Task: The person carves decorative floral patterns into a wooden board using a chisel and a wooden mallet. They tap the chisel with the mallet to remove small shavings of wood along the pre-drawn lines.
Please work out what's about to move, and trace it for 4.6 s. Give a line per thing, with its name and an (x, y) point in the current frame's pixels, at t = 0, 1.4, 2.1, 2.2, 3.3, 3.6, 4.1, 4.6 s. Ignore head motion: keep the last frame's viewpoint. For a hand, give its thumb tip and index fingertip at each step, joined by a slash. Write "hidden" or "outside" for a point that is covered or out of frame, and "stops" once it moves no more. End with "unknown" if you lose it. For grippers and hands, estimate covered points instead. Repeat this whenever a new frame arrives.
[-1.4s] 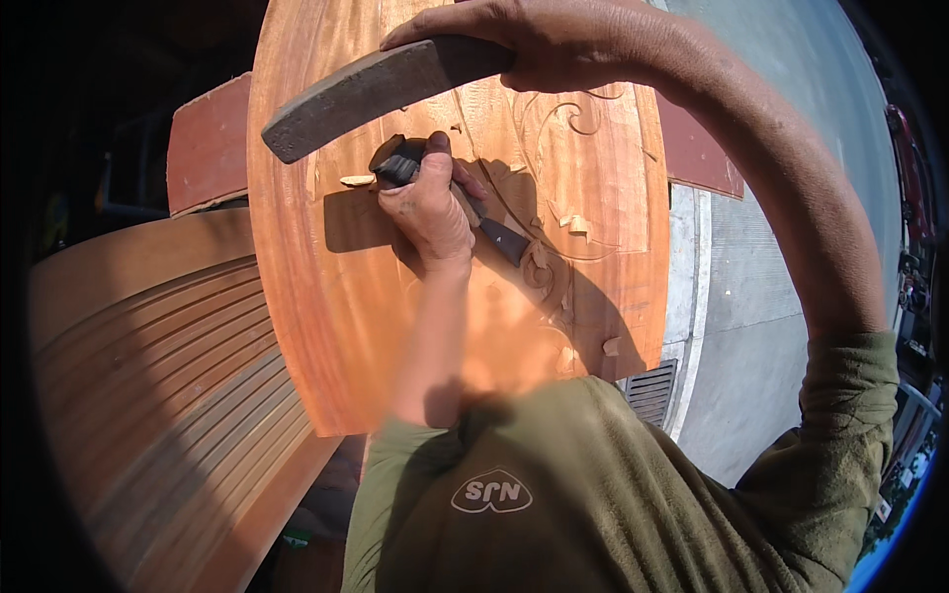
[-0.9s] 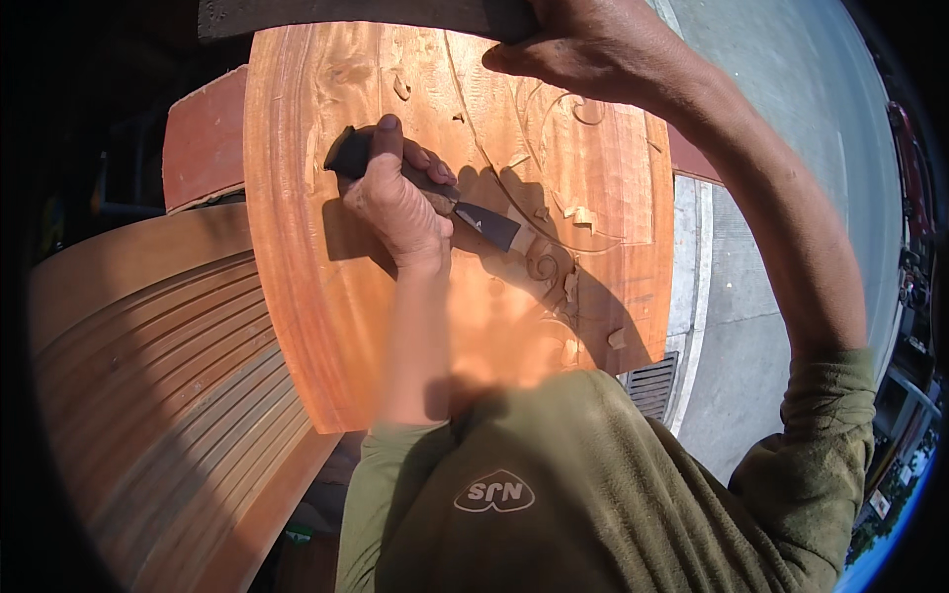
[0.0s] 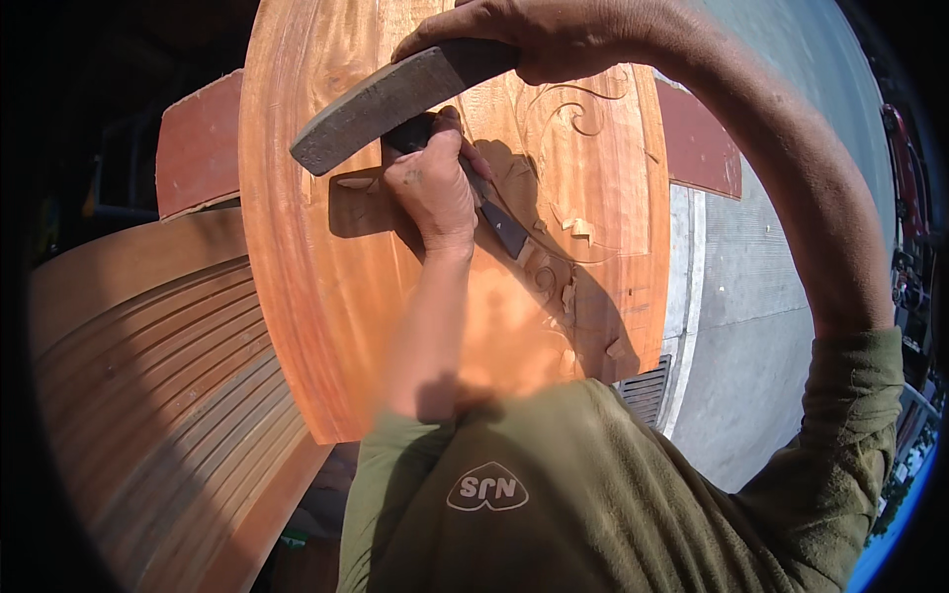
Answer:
flat chisel with black-wrapped handle: (469, 187) (524, 184) (579, 371) (575, 378) (245, 318) (246, 323) (251, 304) (257, 284)
dark wooden block mallet: (403, 93) (518, 56) (643, 283) (635, 284) (658, 282) (656, 276) (664, 279) (666, 275)
left hand: (456, 116)/(465, 121) (541, 115)/(536, 124) (568, 383)/(587, 334) (565, 393)/(582, 342) (337, 259)/(309, 225) (336, 254)/(308, 224) (339, 238)/(315, 213) (335, 236)/(311, 212)
right hand: (548, 58)/(445, 24) (618, 122)/(578, 26) (617, 334)/(668, 288) (609, 335)/(661, 289) (618, 323)/(673, 292) (615, 314)/(671, 291) (619, 309)/(670, 298) (622, 304)/(674, 295)

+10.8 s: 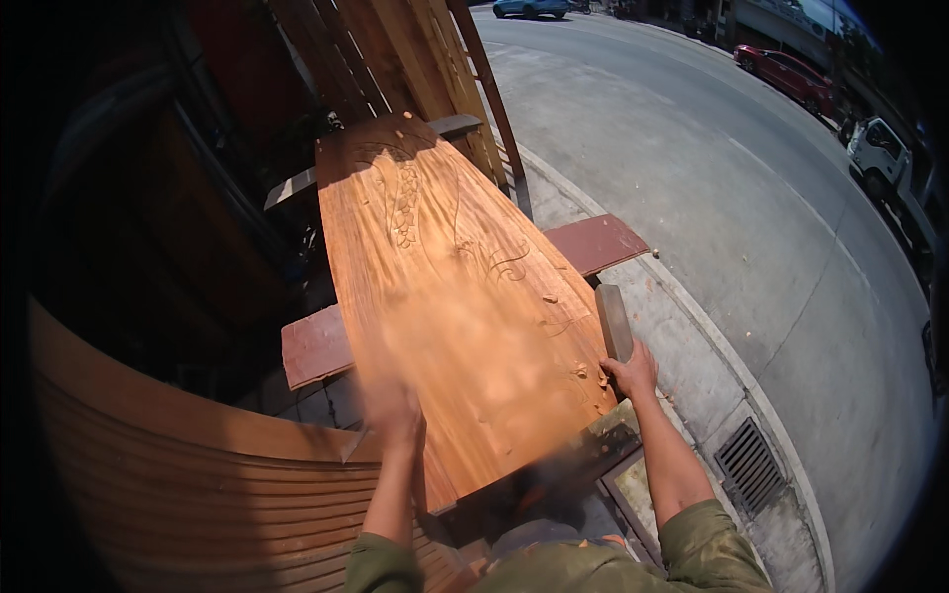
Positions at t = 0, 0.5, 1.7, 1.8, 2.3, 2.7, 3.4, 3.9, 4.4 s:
flat chisel with black-wrapped handle: (363, 431) (367, 429) (436, 310) (478, 304) (511, 301) (517, 301) (526, 303) (531, 301) (521, 306)
dark wooden block mallet: (615, 326) (615, 331) (628, 330) (668, 326) (647, 296) (621, 209) (587, 239) (627, 217) (552, 268)
left hand: (409, 393)/(392, 379) (420, 405)/(401, 377) (448, 286)/(453, 298) (481, 260)/(488, 275) (515, 254)/(519, 270) (529, 257)/(529, 269) (550, 271)/(546, 276) (556, 274)/(551, 280) (546, 278)/(541, 282)
right hand: (603, 362)/(633, 338) (603, 371)/(634, 347) (624, 361)/(630, 352) (633, 370)/(643, 356) (616, 341)/(628, 329) (606, 217)/(618, 210) (602, 279)/(596, 236) (610, 253)/(621, 221) (592, 291)/(576, 246)

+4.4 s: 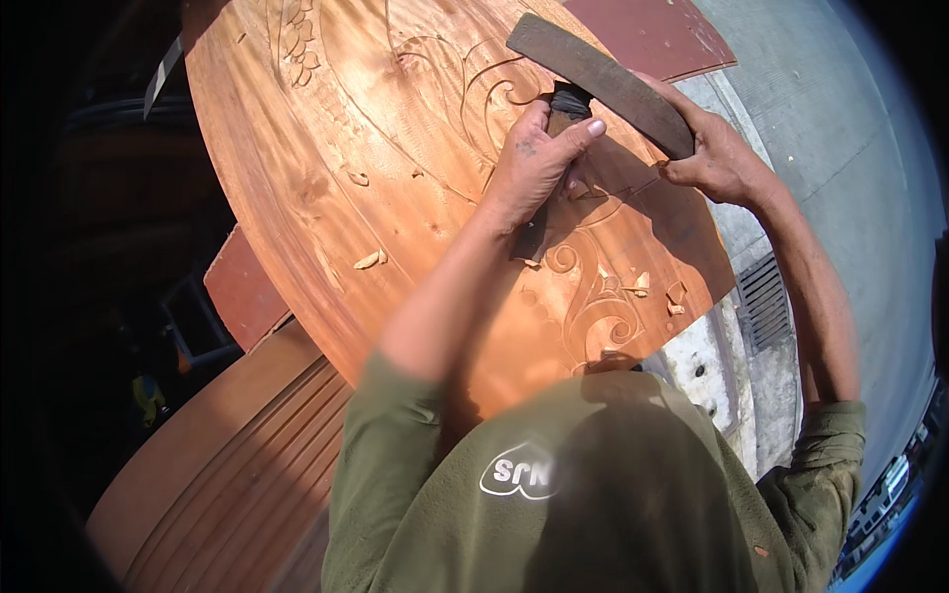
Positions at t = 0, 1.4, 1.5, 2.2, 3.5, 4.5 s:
flat chisel with black-wrapped handle: (549, 172) (529, 226) (487, 196) (562, 172) (561, 190) (551, 205)
dark wooden block mallet: (605, 83) (606, 134) (665, 107) (647, 96) (756, 79) (671, 99)
left hand: (604, 123)/(589, 119) (573, 142)/(571, 160) (541, 103)/(545, 121) (629, 126)/(617, 116) (633, 153)/(625, 140) (621, 162)/(612, 150)
right hand: (679, 143)/(659, 53) (675, 204)/(657, 115) (679, 194)/(694, 112) (704, 168)/(700, 81) (713, 126)/(735, 71) (692, 188)/(692, 105)

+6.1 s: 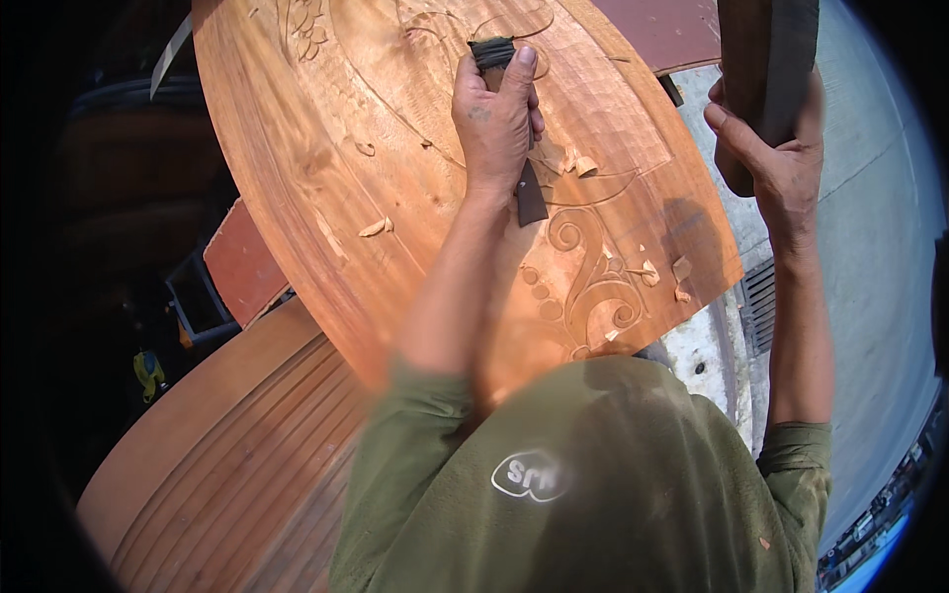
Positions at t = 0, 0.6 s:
flat chisel with black-wrapped handle: (516, 139) (558, 133)
dark wooden block mallet: (765, 67) (706, 13)
left hand: (534, 51)/(525, 65) (615, 78)/(596, 85)
right hand: (699, 111)/(742, 36) (675, 37)/outside

